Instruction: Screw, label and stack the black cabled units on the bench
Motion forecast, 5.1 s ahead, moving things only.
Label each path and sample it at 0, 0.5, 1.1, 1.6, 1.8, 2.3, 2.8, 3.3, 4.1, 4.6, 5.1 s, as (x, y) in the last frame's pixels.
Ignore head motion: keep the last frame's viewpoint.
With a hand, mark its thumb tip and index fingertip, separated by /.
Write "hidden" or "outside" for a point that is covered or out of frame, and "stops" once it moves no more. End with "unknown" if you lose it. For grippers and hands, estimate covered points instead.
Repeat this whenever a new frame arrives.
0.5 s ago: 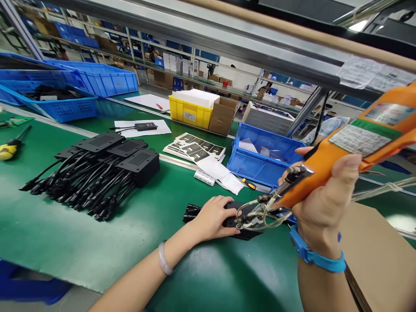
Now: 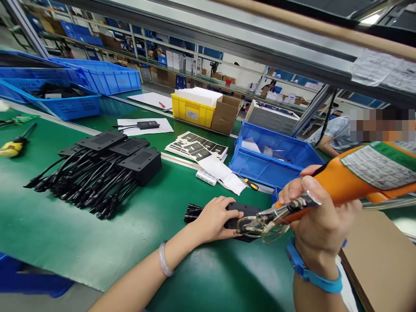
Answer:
orange electric screwdriver: (348, 178) (330, 158) (313, 140) outside outside outside outside outside (302, 127) (288, 134) (337, 144)
black cabled unit: (240, 217) (245, 221) (245, 220) (245, 233) (245, 233) (245, 233) (245, 233) (245, 233) (244, 220) (243, 220) (243, 224)
left hand: (240, 238)/(241, 218) (239, 237)/(243, 216) (238, 235)/(243, 215) (239, 206)/(245, 202) (271, 201)/(276, 192) (337, 265)/(297, 240) (350, 267)/(296, 249) (284, 216)/(271, 213) (235, 238)/(238, 216) (235, 237)/(237, 215) (236, 234)/(236, 215)

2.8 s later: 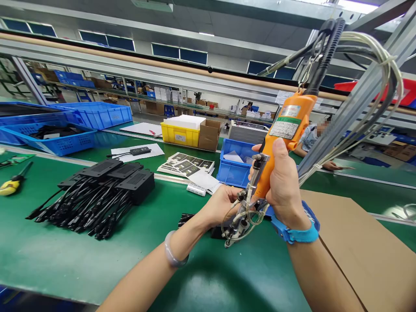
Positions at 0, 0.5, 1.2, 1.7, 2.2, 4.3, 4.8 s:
orange electric screwdriver: (281, 143) (280, 139) (242, 140) (235, 144) (251, 146) (279, 168) (290, 144)
black cabled unit: (222, 227) (222, 227) (227, 217) (227, 217) (227, 221) (205, 202) (205, 202)
left hand: (267, 211)/(247, 214) (242, 197)/(241, 202) (222, 234)/(223, 216) (222, 233)/(223, 216) (223, 231)/(222, 215) (221, 235)/(224, 219) (220, 234)/(225, 218)
right hand: (279, 137)/(256, 150) (284, 129)/(260, 142) (244, 137)/(228, 146) (234, 144)/(223, 153) (265, 130)/(240, 139) (258, 173)/(260, 173) (302, 130)/(278, 134)

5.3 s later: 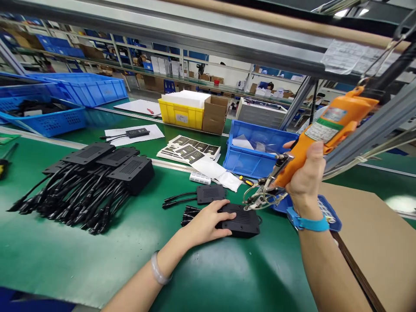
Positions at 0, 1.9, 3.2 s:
orange electric screwdriver: (315, 141) (356, 142) (301, 121)
right hand: (322, 140)/(288, 147) outside/(341, 116) (320, 114)/(273, 127)

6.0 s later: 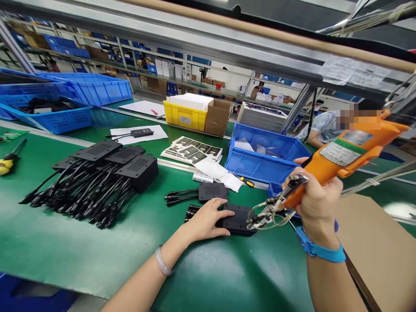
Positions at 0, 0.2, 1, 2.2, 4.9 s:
orange electric screwdriver: hidden (322, 166) (360, 148) (333, 154) hidden

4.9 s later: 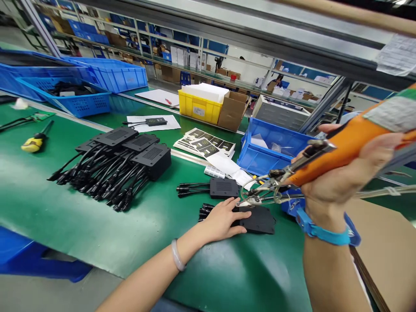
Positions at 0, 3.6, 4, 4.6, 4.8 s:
orange electric screwdriver: hidden (364, 192) (400, 154) (333, 163) (331, 164)
black cabled unit: (255, 218) (225, 183) stops

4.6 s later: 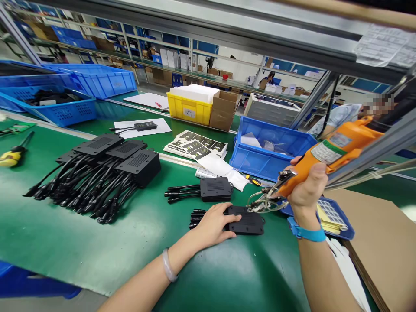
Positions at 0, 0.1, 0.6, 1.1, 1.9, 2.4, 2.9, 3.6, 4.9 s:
orange electric screwdriver: (318, 160) (317, 162) (362, 141) (337, 146) (300, 158) (387, 160) (324, 175) (368, 153) (369, 147)
right hand: (324, 162)/(295, 163) (320, 165)/(292, 164) (395, 139)/(327, 141) (348, 145)/(304, 145) (301, 161)/(276, 162) outside/(356, 145) (323, 180)/(292, 173) (406, 153)/(330, 140) (404, 145)/(334, 135)

